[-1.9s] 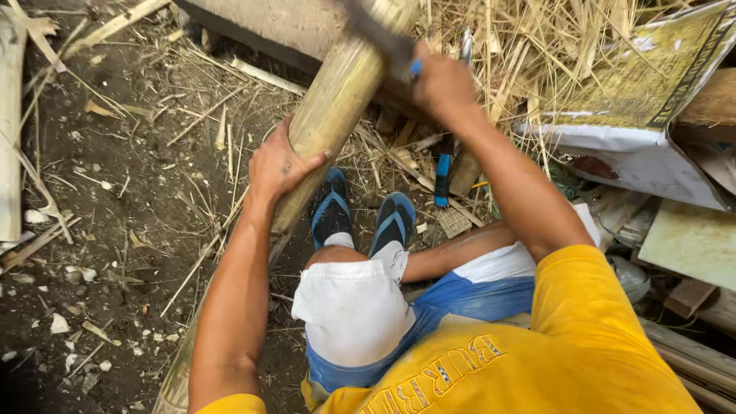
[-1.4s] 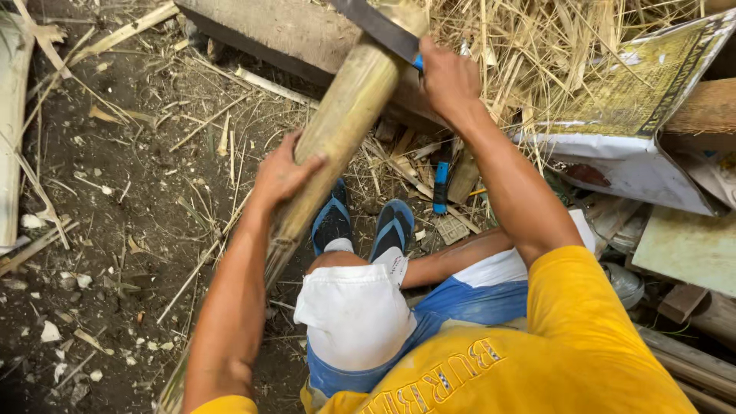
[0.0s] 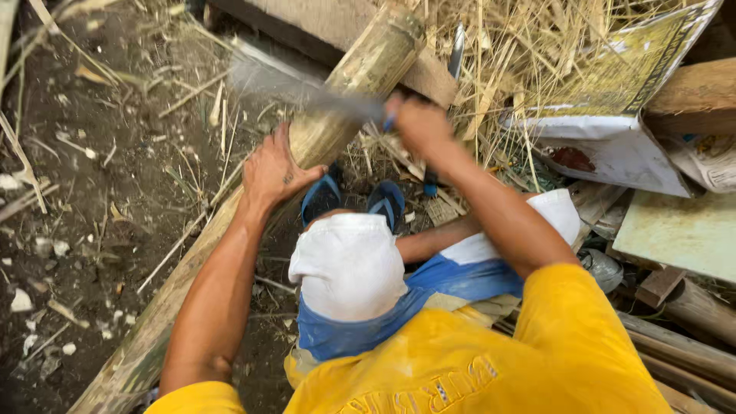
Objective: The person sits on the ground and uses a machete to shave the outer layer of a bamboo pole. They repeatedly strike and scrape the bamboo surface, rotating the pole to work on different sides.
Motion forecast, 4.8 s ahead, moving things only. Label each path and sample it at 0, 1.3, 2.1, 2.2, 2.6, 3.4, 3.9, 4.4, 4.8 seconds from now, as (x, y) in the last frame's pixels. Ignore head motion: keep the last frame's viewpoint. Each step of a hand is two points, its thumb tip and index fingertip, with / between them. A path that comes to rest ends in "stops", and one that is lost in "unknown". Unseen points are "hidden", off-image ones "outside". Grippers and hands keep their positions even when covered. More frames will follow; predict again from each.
bamboo pole: (311, 144) (312, 137) (314, 125) (319, 128) (316, 131) (316, 130) (310, 132) (305, 137) (303, 139)
machete with blue handle: (328, 99) (401, 48) (390, 57) (421, 33) (458, 17) (452, 31) (435, 27) (351, 61) (328, 58)
left hand: (323, 170)/(282, 127) (327, 163)/(285, 114) (322, 158)/(286, 116) (322, 157)/(282, 107) (321, 161)/(289, 113) (323, 159)/(291, 111) (318, 164)/(293, 112) (316, 166)/(279, 114) (316, 167)/(276, 118)
right hand: (408, 108)/(409, 100) (426, 89)/(420, 78) (420, 97)/(420, 88) (434, 82)/(435, 72) (450, 48)/(456, 40) (449, 65)/(449, 54) (446, 76)/(445, 67) (394, 107)/(396, 92) (405, 89)/(401, 77)

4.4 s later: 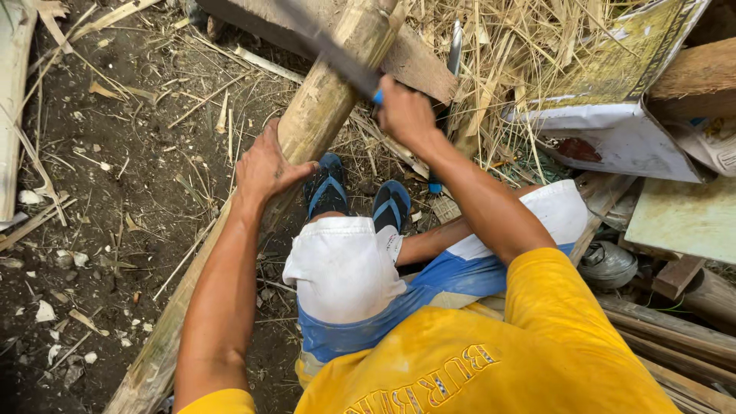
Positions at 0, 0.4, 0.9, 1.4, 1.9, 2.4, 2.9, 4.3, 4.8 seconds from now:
bamboo pole: (300, 140) (298, 143) (301, 148) (297, 148) (307, 149) (308, 148) (306, 147) (309, 149) (312, 150)
machete with blue handle: (342, 62) (318, 60) (319, 108) (435, 14) (374, 61) (342, 64) (323, 94) (332, 92) (454, 8)
left hand: (313, 169)/(274, 119) (312, 170)/(270, 123) (312, 167)/(274, 123) (314, 167)/(271, 123) (318, 181)/(288, 139) (316, 177)/(285, 132) (319, 178)/(292, 138) (321, 174)/(280, 129) (325, 174)/(282, 129)
right hand: (387, 106)/(388, 90) (397, 86)/(392, 75) (410, 71)/(403, 62) (441, 38)/(444, 17) (414, 100)/(409, 91) (408, 96)/(407, 96) (403, 111)/(401, 111) (409, 78)/(409, 74) (445, 46)/(446, 34)

